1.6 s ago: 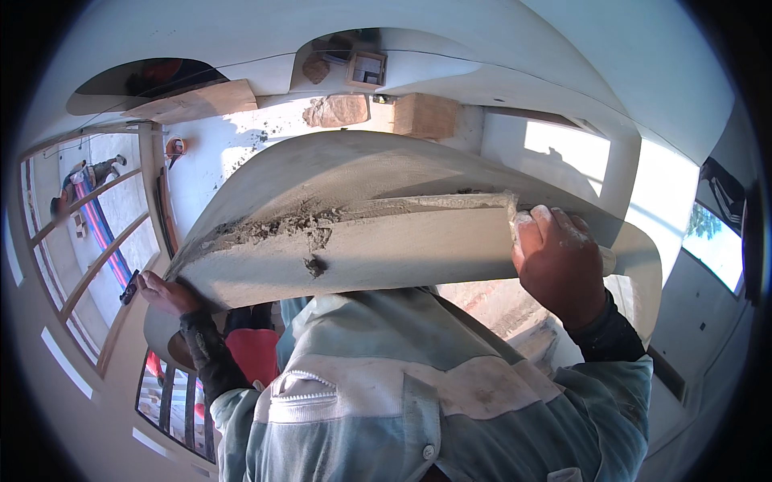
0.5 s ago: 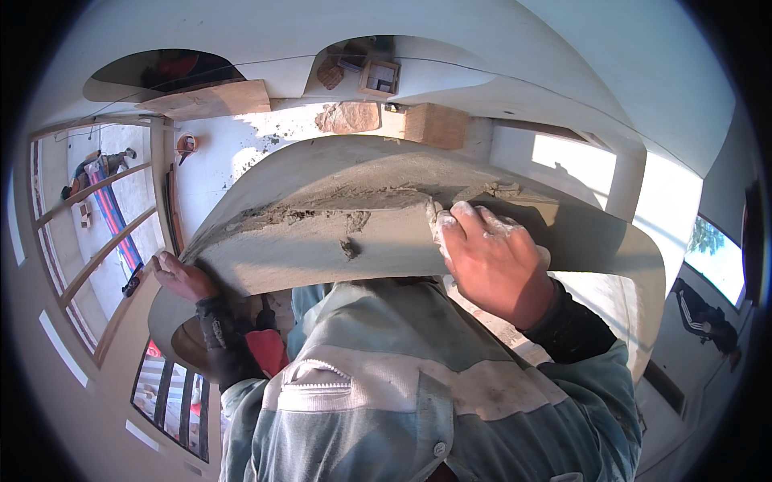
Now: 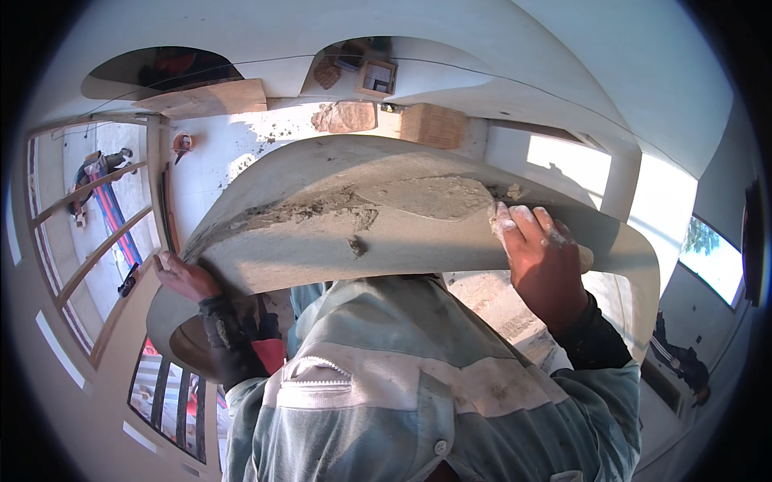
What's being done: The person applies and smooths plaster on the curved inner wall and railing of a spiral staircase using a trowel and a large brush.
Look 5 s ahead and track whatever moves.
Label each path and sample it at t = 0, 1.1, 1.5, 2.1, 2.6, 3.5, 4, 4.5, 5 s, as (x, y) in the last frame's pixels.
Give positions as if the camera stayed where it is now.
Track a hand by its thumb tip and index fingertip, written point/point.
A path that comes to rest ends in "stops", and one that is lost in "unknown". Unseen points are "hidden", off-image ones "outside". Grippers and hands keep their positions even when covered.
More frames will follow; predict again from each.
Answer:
pointed trowel with wooden handle: (452, 199) (345, 197) (509, 166) (388, 187) (275, 333) (364, 214) (319, 255) (320, 229) (315, 237)
left hand: (166, 251)/(156, 254) (170, 251)/(157, 255) (183, 236)/(164, 248) (213, 307)/(201, 312) (347, 316)/(354, 299) (355, 336)/(358, 329) (331, 346)/(332, 337) (351, 346)/(354, 339) (354, 342)/(358, 333)
right hand: (518, 242)/(509, 212) (416, 239)/(397, 205) (565, 244)/(568, 202) (461, 279)/(452, 227) (368, 344)/(353, 327) (391, 226)/(396, 206) (346, 259)/(344, 243) (349, 232)/(349, 214) (344, 241)/(344, 224)

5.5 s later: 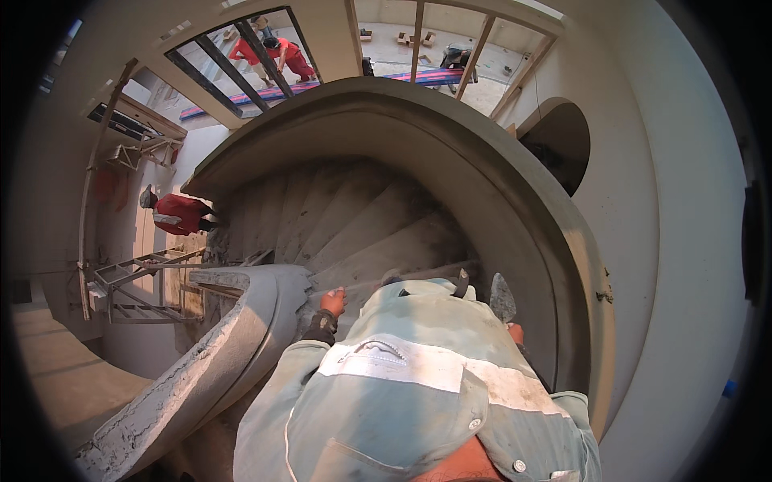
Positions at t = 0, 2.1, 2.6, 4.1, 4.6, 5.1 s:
pointed trowel with wooden handle: (503, 305) (597, 390) (603, 376) (604, 263) (613, 341) (622, 413)
left hand: (342, 287)/(345, 290) (567, 208)/(563, 195) (566, 207)/(562, 190) (576, 206)/(560, 187) (573, 203)/(558, 186) (569, 198)/(558, 185)
right hand: (497, 327)/(504, 329) (590, 415)/(585, 414) (604, 400)/(601, 402) (609, 298)/(610, 287) (625, 374)/(625, 362) (630, 441)/(633, 427)

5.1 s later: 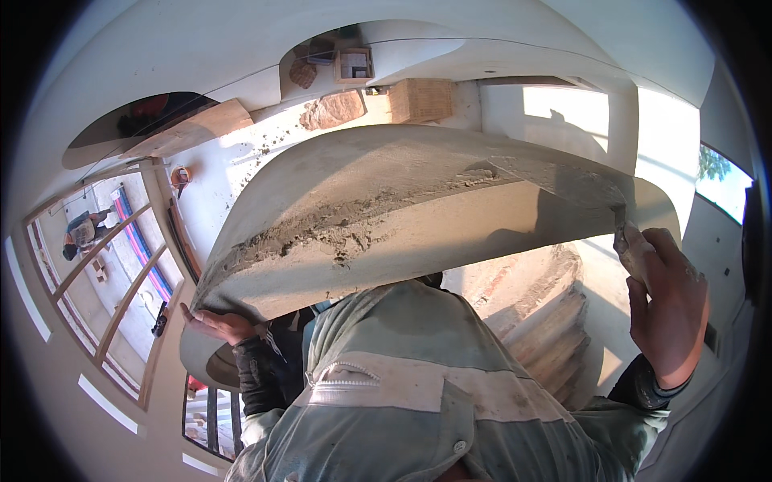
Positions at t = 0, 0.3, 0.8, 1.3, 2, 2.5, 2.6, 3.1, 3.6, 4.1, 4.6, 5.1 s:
pointed trowel with wooden handle: (585, 188) (547, 176) (481, 218) (556, 182) (494, 207) (445, 212) (439, 221) (416, 234) (457, 212) (483, 184) (459, 184) (437, 191)
left hand: (196, 314)/(182, 302) (195, 311)/(181, 302) (193, 313)/(184, 301) (198, 307)/(185, 301) (199, 308)/(184, 304) (204, 301)/(187, 300) (206, 293)/(186, 296) (202, 287)/(184, 292) (204, 282)/(184, 291) (204, 285)/(184, 294) (202, 290)/(185, 295) (202, 296)/(184, 300)
right hand: (641, 284)/(632, 233) (605, 262)/(598, 213) (571, 280)/(553, 241) (612, 259)/(604, 216) (565, 274)/(546, 230) (490, 299)/(495, 263) (489, 288)/(491, 259) (462, 268)/(477, 256) (502, 242)/(518, 233) (517, 202)/(543, 210) (461, 169)/(518, 171) (436, 151)/(461, 140)

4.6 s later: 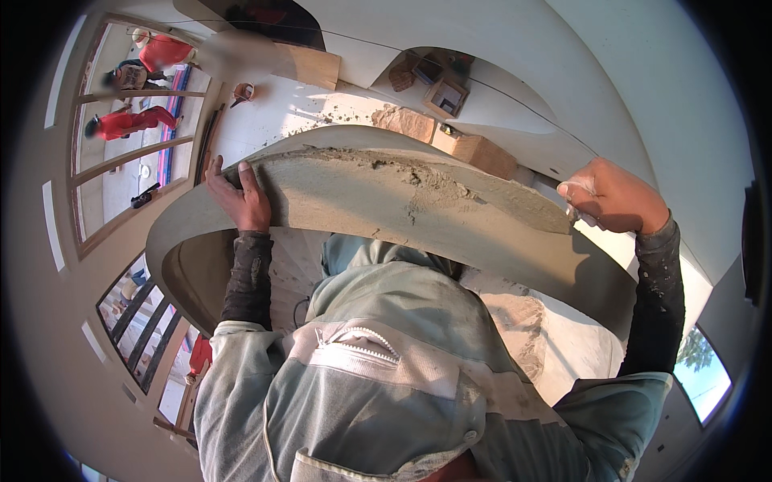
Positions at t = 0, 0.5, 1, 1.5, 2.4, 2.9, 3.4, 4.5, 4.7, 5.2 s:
pointed trowel with wooden handle: (537, 211) (512, 208) (554, 211) (566, 232) (438, 315) (433, 294) (426, 297) (426, 297) (426, 297) hidden
rectangular finishing trowel: hidden hidden hidden hidden (434, 256) (434, 256) (432, 242) (468, 350) (506, 359) (616, 357)
wide paintbrush: hidden hidden hidden hidden (425, 236) (425, 236) (425, 231) (456, 264) (421, 258) (391, 305)
left hand: (244, 163)/(220, 158) (241, 168)/(216, 162) (235, 173)/(212, 167) (234, 169)/(215, 162) (212, 172)/(188, 171) (349, 235)/(341, 230) (389, 234)/(404, 233) (455, 262)/(454, 255) (416, 245)/(412, 240) (306, 293)/(313, 274)
right hand: (565, 188)/(598, 211) (547, 169)/(562, 175) (601, 185)/(613, 190) (612, 212)/(615, 210) (425, 334)/(426, 330) (421, 299)/(428, 298) (417, 241)/(423, 241) (454, 347)/(448, 347) (500, 357)/(492, 355) (608, 375)/(614, 369)

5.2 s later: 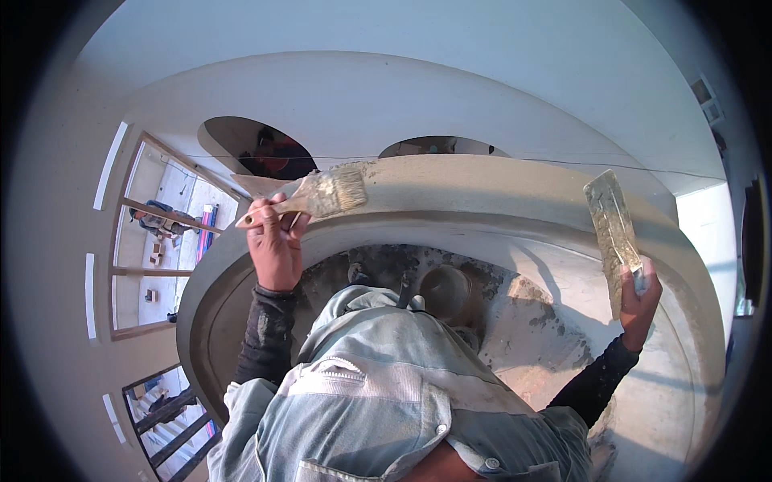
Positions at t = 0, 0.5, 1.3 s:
rectangular finishing trowel: (615, 241) (440, 165) (388, 170)
wide paintbrush: (308, 200) (317, 182) (304, 205)
left hand: (264, 211)/(269, 203) (303, 180)/(298, 180) (284, 213)/(283, 215)
right hand: (626, 268)/(632, 262) (464, 172)/(480, 163) (417, 176)/(424, 157)

